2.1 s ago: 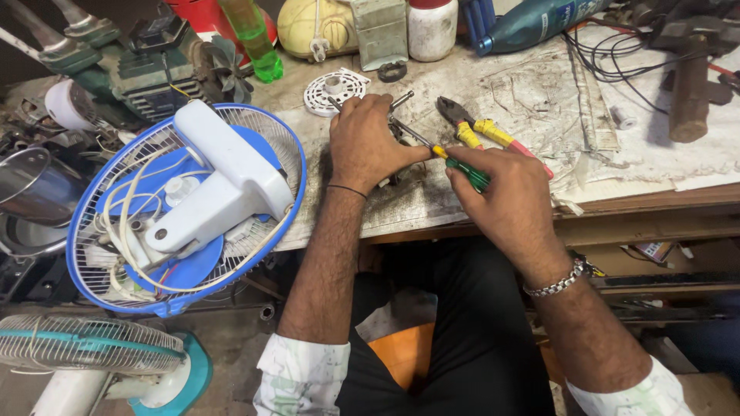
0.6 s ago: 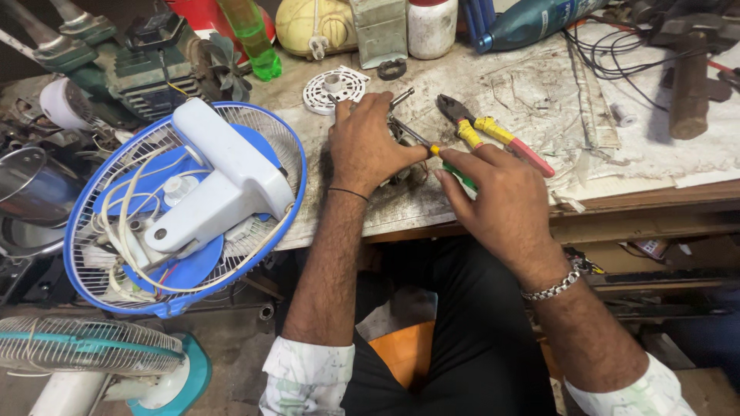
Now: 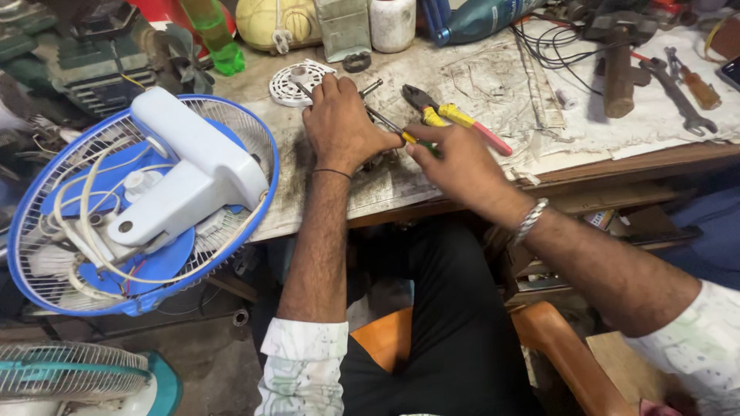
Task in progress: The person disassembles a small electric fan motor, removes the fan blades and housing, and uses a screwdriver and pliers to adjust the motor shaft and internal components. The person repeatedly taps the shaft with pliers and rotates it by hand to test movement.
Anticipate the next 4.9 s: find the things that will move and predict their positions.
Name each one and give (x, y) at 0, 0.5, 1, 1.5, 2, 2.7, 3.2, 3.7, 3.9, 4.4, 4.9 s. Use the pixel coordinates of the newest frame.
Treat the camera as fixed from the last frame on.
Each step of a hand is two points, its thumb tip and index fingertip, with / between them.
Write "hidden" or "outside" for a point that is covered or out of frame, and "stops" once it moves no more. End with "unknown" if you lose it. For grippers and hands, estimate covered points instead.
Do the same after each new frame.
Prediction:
green and yellow screwdriver: (409, 138) (406, 135) (408, 136) (406, 138) (394, 135) (405, 137) (407, 140) (407, 138) (405, 143) stops
right hand: (410, 150)/(403, 134) (419, 149)/(421, 134) (415, 155)/(416, 134) (413, 154)/(414, 137) (415, 158)/(404, 134) (420, 161)/(418, 140) (414, 158)/(418, 136) (427, 146)/(417, 143) (417, 155)/(416, 147) (413, 155)/(409, 147) (415, 163)/(415, 141)

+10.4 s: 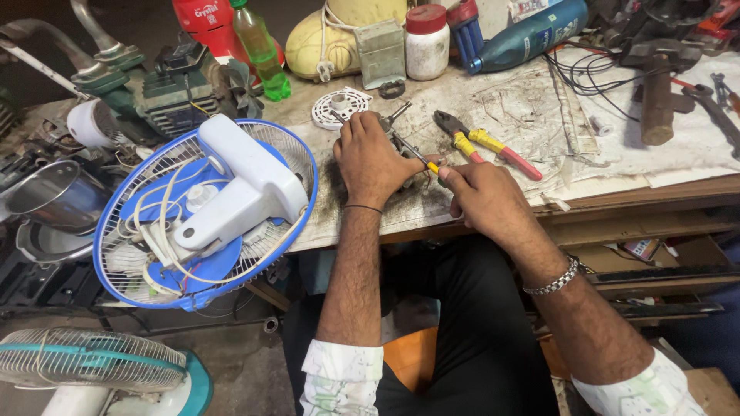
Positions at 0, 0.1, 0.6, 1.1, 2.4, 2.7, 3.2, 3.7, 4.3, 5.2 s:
left hand: (432, 159)/(375, 125) (430, 159)/(376, 124) (429, 157)/(378, 121) (430, 158)/(376, 121) (423, 164)/(401, 139) stops
right hand: (442, 173)/(445, 190) (442, 171)/(445, 191) (445, 181)/(451, 162) (444, 179)/(447, 161) (450, 175)/(452, 155) (451, 169)/(458, 168) (442, 176)/(458, 155) (449, 175)/(461, 161) (444, 183)/(456, 163) (447, 173)/(443, 168)

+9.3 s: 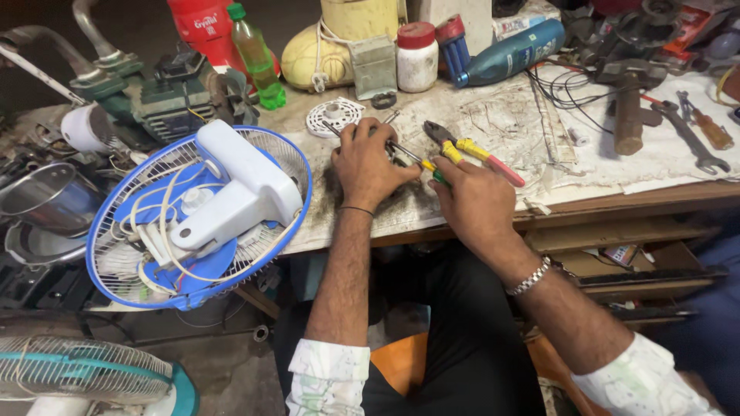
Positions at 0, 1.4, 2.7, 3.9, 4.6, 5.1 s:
right hand: (435, 184)/(439, 163) (431, 181)/(438, 192) (434, 188)/(446, 177) stops

